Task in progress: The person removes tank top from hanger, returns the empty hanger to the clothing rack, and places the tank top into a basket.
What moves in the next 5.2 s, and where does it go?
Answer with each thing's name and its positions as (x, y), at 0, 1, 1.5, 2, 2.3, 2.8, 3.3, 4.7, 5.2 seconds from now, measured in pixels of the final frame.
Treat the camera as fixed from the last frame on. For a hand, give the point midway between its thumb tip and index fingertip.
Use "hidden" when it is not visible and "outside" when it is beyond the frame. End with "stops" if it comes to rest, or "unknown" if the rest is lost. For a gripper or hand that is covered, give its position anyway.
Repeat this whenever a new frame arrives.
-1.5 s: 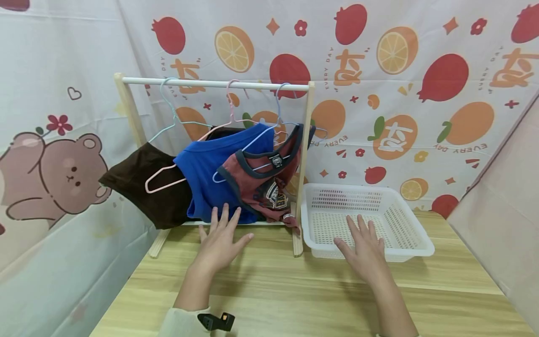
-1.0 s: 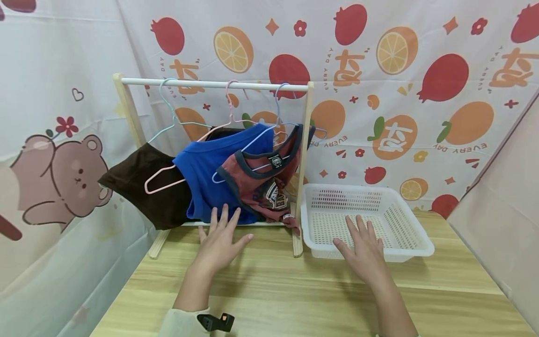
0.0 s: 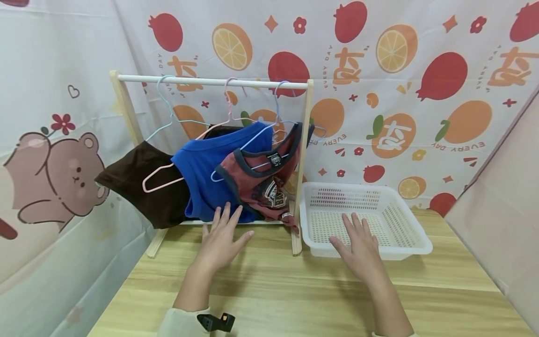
red tank top with dark trim: (266, 182) (266, 182) (266, 182) (266, 182) (266, 182) (266, 182) (266, 182) (277, 178) (276, 175)
left hand: (233, 219) (246, 205) (253, 180) (245, 150) (242, 137) (248, 135) (256, 127) (260, 124) (251, 114)
right hand: (323, 228) (294, 197) (288, 162) (285, 157) stops

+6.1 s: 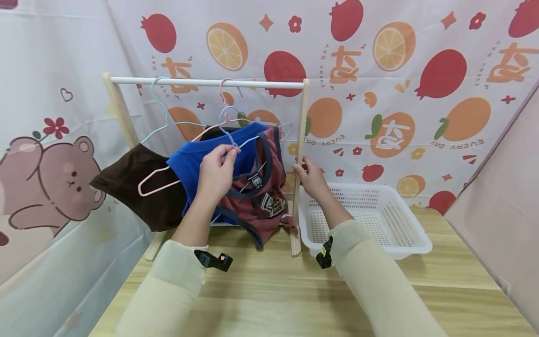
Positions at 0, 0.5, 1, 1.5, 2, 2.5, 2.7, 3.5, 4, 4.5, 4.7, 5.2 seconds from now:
red tank top with dark trim: (261, 192) (257, 199) (257, 200) (260, 202) (265, 208) (266, 212) (266, 212) (269, 212) (271, 209) stops
lavender-blue wire hanger: (244, 165) (230, 180) (228, 185) (235, 187) (249, 190) (255, 198) (257, 198) (254, 195) stops
left hand: (222, 148) (202, 168) (197, 176) (206, 180) (228, 178) (243, 183) (245, 184) (236, 181) (233, 181) (231, 180) stops
right hand: (281, 161) (284, 160) (295, 157) (295, 159) (280, 174) (273, 186) (276, 189) (290, 185) (304, 181) (309, 174) (310, 173) (315, 174)

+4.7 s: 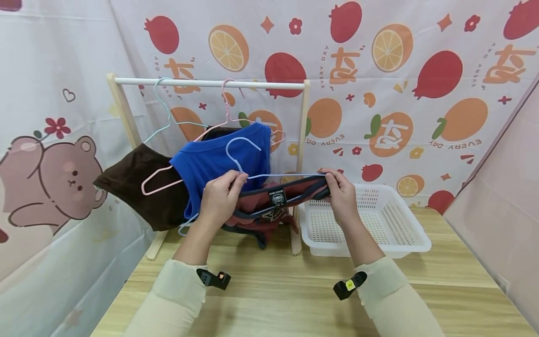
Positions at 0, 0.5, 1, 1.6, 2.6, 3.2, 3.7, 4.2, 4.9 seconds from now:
red tank top with dark trim: (272, 205) (272, 206) (271, 206) (270, 206) (270, 211) (268, 212) (272, 215) (264, 214) (265, 211)
lavender-blue wire hanger: (253, 191) (251, 191) (251, 191) (249, 189) (259, 184) (263, 179) (265, 179) (268, 177) (269, 175)
left hand: (230, 178) (230, 178) (229, 179) (225, 177) (234, 173) (237, 168) (239, 168) (244, 167) (245, 165)
right hand: (310, 172) (315, 173) (315, 174) (311, 172) (279, 187) (277, 190) (274, 192) (243, 205) (239, 206)

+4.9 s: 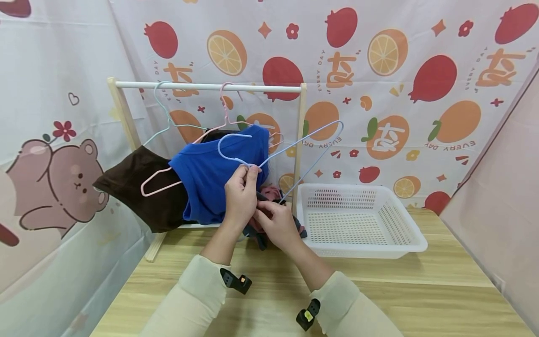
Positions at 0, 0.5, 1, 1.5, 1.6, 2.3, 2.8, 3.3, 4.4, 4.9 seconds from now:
red tank top with dark trim: (264, 213) (264, 218) (262, 218) (264, 225) (264, 225) (264, 225) (265, 226) (265, 225) (269, 225) (270, 226)
lavender-blue wire hanger: (268, 178) (269, 177) (272, 171) (270, 166) (267, 162) (245, 158) (245, 162) (253, 158) (273, 130) (275, 143)
left hand: (243, 169) (243, 170) (245, 169) (237, 165) (234, 163) (213, 160) (217, 163) (234, 143) (261, 113) (268, 127)
right hand: (238, 209) (244, 206) (247, 209) (241, 220) (241, 222) (247, 236) (250, 230) (251, 232) (254, 234) (256, 233)

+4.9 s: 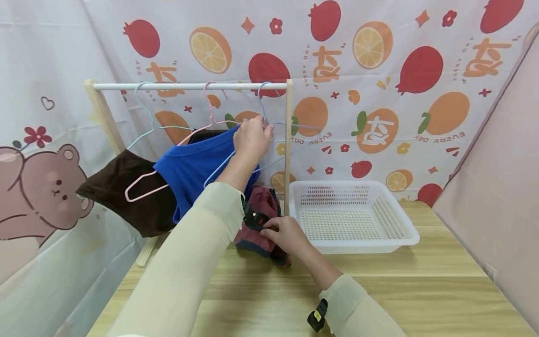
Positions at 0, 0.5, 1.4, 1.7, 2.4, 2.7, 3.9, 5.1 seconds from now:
red tank top with dark trim: (260, 225) (262, 228) (265, 219) (267, 218) (267, 219) (266, 216) (268, 209) (274, 217)
left hand: (254, 125) (262, 150) (250, 201) (251, 201) (248, 200) (245, 198) (248, 203) (246, 193)
right hand: (246, 232) (252, 214) (244, 241) (247, 244) (248, 242) (248, 236) (252, 215) (265, 209)

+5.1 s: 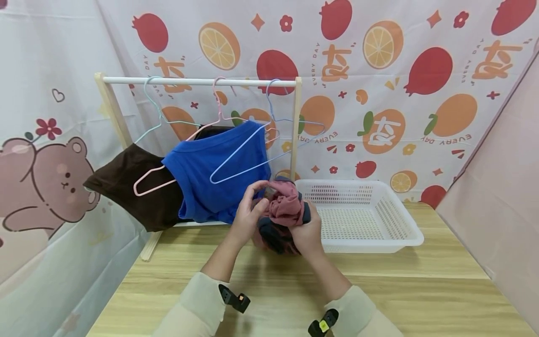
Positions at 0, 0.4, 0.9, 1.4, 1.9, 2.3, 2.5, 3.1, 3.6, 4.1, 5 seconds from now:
red tank top with dark trim: (282, 216) (284, 220) (281, 227) (281, 233) (281, 231) (280, 230) (281, 227) (281, 225) (287, 224) (301, 217) (325, 205)
left hand: (254, 192) (255, 197) (258, 204) (266, 216) (274, 222) (271, 218) (268, 216) (268, 215) (277, 218) (289, 222) (307, 211)
right hand: (273, 208) (277, 202) (270, 214) (265, 222) (270, 225) (271, 224) (277, 214) (287, 201) (280, 213) (286, 210) (310, 193)

